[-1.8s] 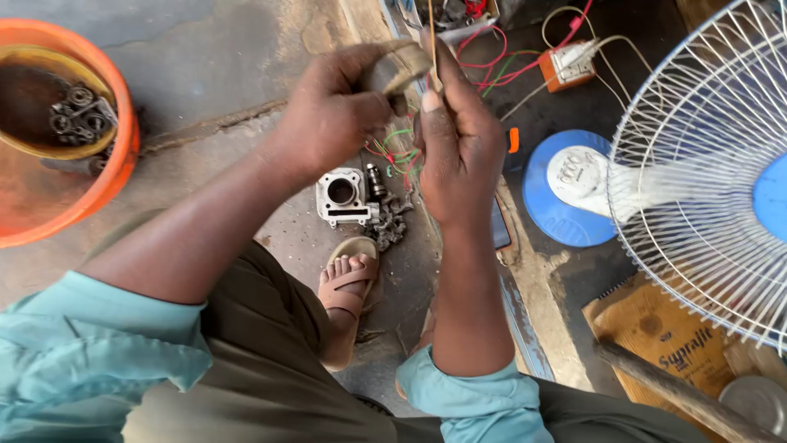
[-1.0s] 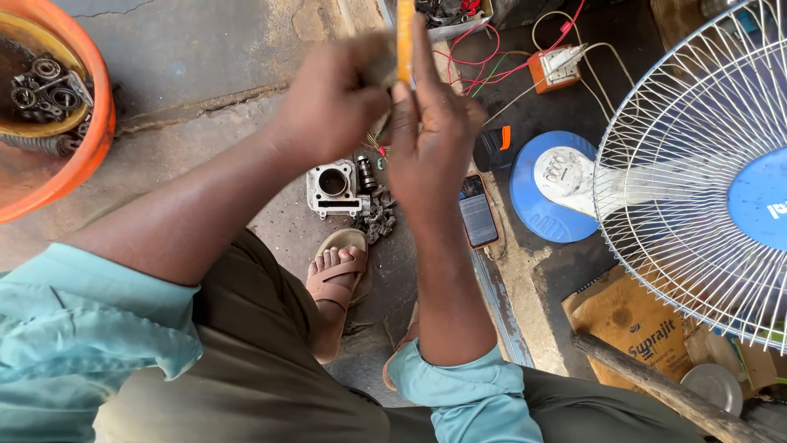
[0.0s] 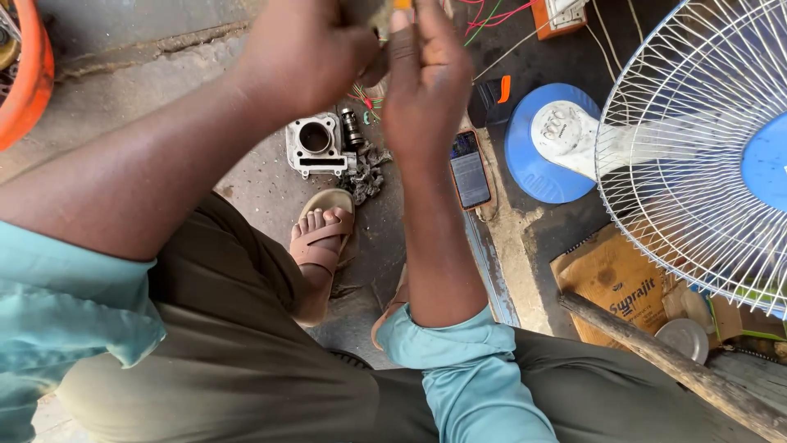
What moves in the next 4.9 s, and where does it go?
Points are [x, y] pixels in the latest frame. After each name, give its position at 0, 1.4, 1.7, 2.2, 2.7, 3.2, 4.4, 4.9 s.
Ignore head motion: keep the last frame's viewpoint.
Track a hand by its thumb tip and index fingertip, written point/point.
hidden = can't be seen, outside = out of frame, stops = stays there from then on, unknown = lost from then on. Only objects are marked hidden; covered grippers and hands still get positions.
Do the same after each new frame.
orange hacksaw blade: [402, 4] outside outside outside outside outside outside outside
curved grey brake shoe: [366, 10] outside outside outside outside outside outside outside
left hand: [370, 51]/[370, 42] [356, 20]/outside [361, 17]/outside [366, 28]/outside [361, 20]/outside [365, 21]/outside [352, 23]/outside [369, 32]/outside
right hand: [399, 16]/outside [366, 25]/outside [364, 21]/outside [378, 21]/outside [385, 13]/outside [377, 11]/outside [379, 12]/outside [379, 17]/outside

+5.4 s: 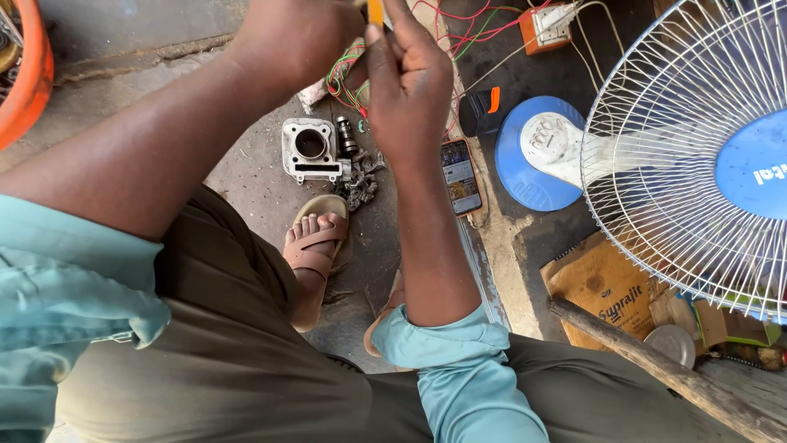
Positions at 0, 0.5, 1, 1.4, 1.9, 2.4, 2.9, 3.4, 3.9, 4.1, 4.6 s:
orange hacksaw blade: [375, 11] [369, 16] [363, 22] [358, 27] [354, 9] outside outside outside outside outside outside
curved grey brake shoe: hidden hidden hidden hidden hidden outside [347, 0] outside outside outside outside
left hand: [346, 38]/[340, 31] [340, 66]/[335, 68] [339, 39]/[333, 40] [330, 40]/[326, 40] [338, 22]/[333, 18] [339, 19]/outside [350, 30]/outside [350, 36]/outside [347, 31]/outside [346, 33]/[359, 0] [351, 34]/outside
right hand: [370, 32]/outside [371, 26]/[359, 44] [353, 31]/[337, 26] [352, 32]/[339, 16] [350, 39]/outside [349, 29]/outside [369, 29]/outside [363, 31]/outside [351, 38]/outside [357, 39]/outside [376, 28]/outside

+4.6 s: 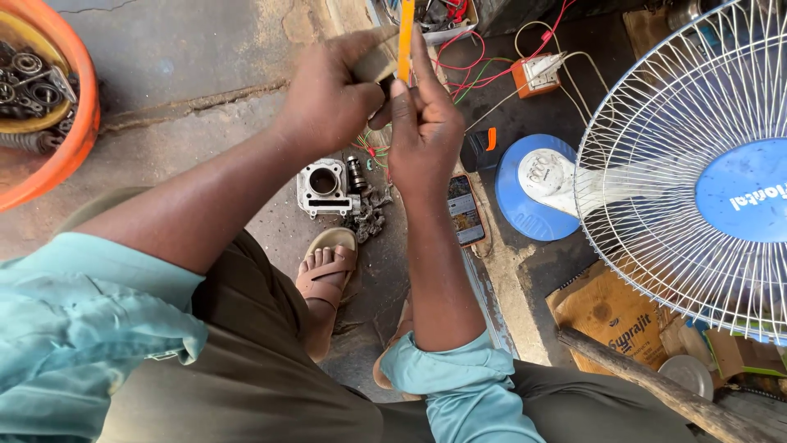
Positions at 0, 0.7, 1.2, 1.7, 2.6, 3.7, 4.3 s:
orange hacksaw blade: [405, 48] [374, 55] [404, 49] [384, 53] [383, 64] [400, 64] [396, 63]
curved grey brake shoe: [379, 59] [352, 34] [376, 56] [361, 39] [360, 47] [376, 59] [374, 58]
left hand: [375, 89]/[393, 37] [366, 70]/[384, 31] [381, 82]/[393, 47] [370, 70]/[388, 48] [376, 74]/[381, 74] [385, 81]/[389, 74] [382, 87]/[386, 80]
right hand: [397, 84]/[415, 41] [370, 92]/[387, 48] [396, 85]/[420, 38] [377, 86]/[395, 36] [378, 92]/[393, 42] [396, 88]/[412, 43] [392, 91]/[408, 50]

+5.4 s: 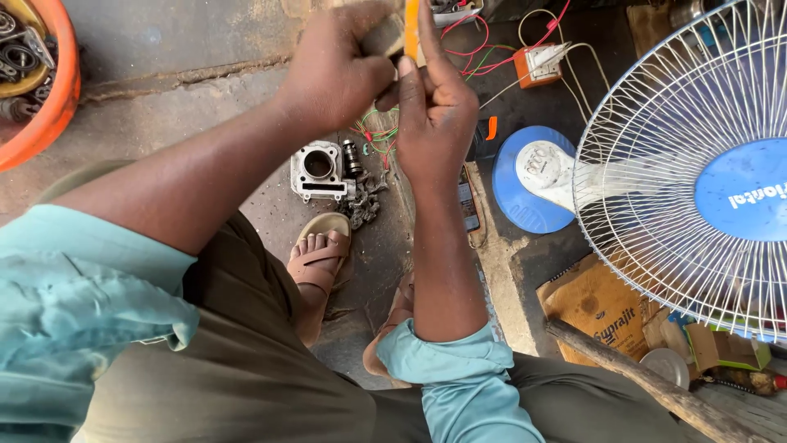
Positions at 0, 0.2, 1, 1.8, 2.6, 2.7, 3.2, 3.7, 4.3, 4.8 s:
orange hacksaw blade: [411, 27] [406, 25] [384, 26] [397, 23] [396, 17] [386, 20] [389, 22] [389, 21] [399, 17] [386, 24]
curved grey brake shoe: [385, 36] [379, 27] [362, 14] [372, 5] [374, 18] outside [370, 5] [372, 11] [379, 25] outside
left hand: [387, 62]/[395, 47] [386, 61]/[405, 34] [376, 51]/[393, 32] [379, 46]/[390, 33] [374, 50]/[396, 16] [372, 45]/[393, 21] [365, 50]/[385, 19] [373, 45]/[390, 18] [384, 54]/[406, 13] [376, 48]/[398, 16]
right hand: [404, 63]/[424, 7] [399, 61]/[423, 4] [388, 63]/[396, 13] [396, 62]/[408, 3] [390, 59]/outside [390, 60]/outside [389, 60]/outside [393, 62]/[401, 1] [400, 61]/outside [387, 64]/[400, 5]

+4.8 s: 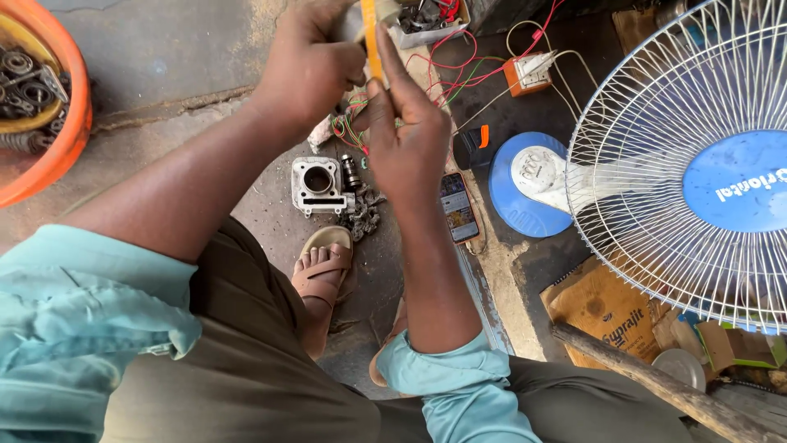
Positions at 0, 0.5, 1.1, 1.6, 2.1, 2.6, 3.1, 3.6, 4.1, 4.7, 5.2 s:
orange hacksaw blade: [371, 47] [400, 36] [377, 41] [392, 38] [363, 47] [407, 33] [418, 32] [420, 35] [390, 47] [404, 40] [406, 38]
curved grey brake shoe: [352, 25] [376, 52] [359, 39] [369, 43] [346, 23] [381, 69] [387, 77] [394, 73] [372, 43] [383, 68] [375, 49]
left hand: [364, 69]/[384, 38] [371, 83]/[389, 53] [365, 71]/[379, 34] [371, 75]/[384, 55] [356, 60]/[366, 31] [388, 96]/[397, 63] [405, 99]/[409, 57] [393, 90]/[398, 62] [374, 76]/[389, 51] [392, 100]/[406, 77] [383, 83]/[388, 61]
right hand: [374, 84]/[384, 29] [390, 73]/[411, 22] [375, 83]/[386, 29] [387, 71]/[405, 17] [363, 89]/[375, 37] [406, 67]/[422, 22] [418, 70]/[432, 18] [419, 68]/[433, 16] [396, 88]/[402, 33] [401, 75]/[414, 27] [405, 75]/[418, 23]

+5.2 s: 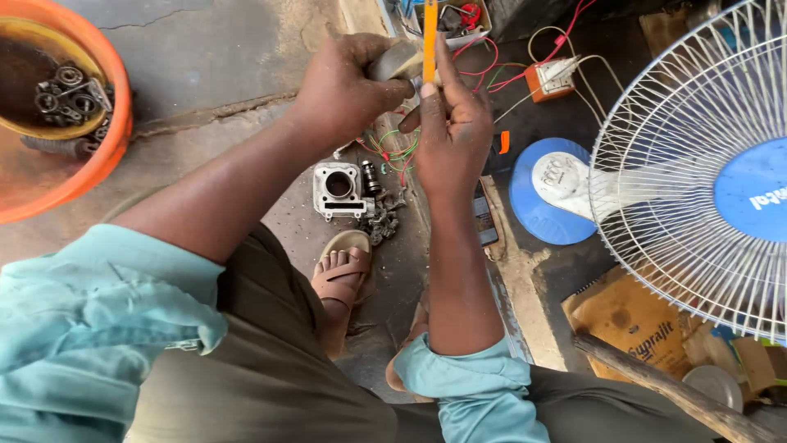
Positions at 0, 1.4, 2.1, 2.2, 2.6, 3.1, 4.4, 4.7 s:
curved grey brake shoe: [398, 62] [397, 59] [397, 59] [410, 71] [400, 65] [406, 76] [398, 68] [395, 57]
right hand: [428, 87]/[441, 37] [419, 94]/[430, 49] [414, 96]/[430, 48] [432, 86]/[452, 39] [419, 92]/[431, 44] [429, 86]/[447, 42] [418, 91]/[435, 47] [415, 92]/[429, 46]

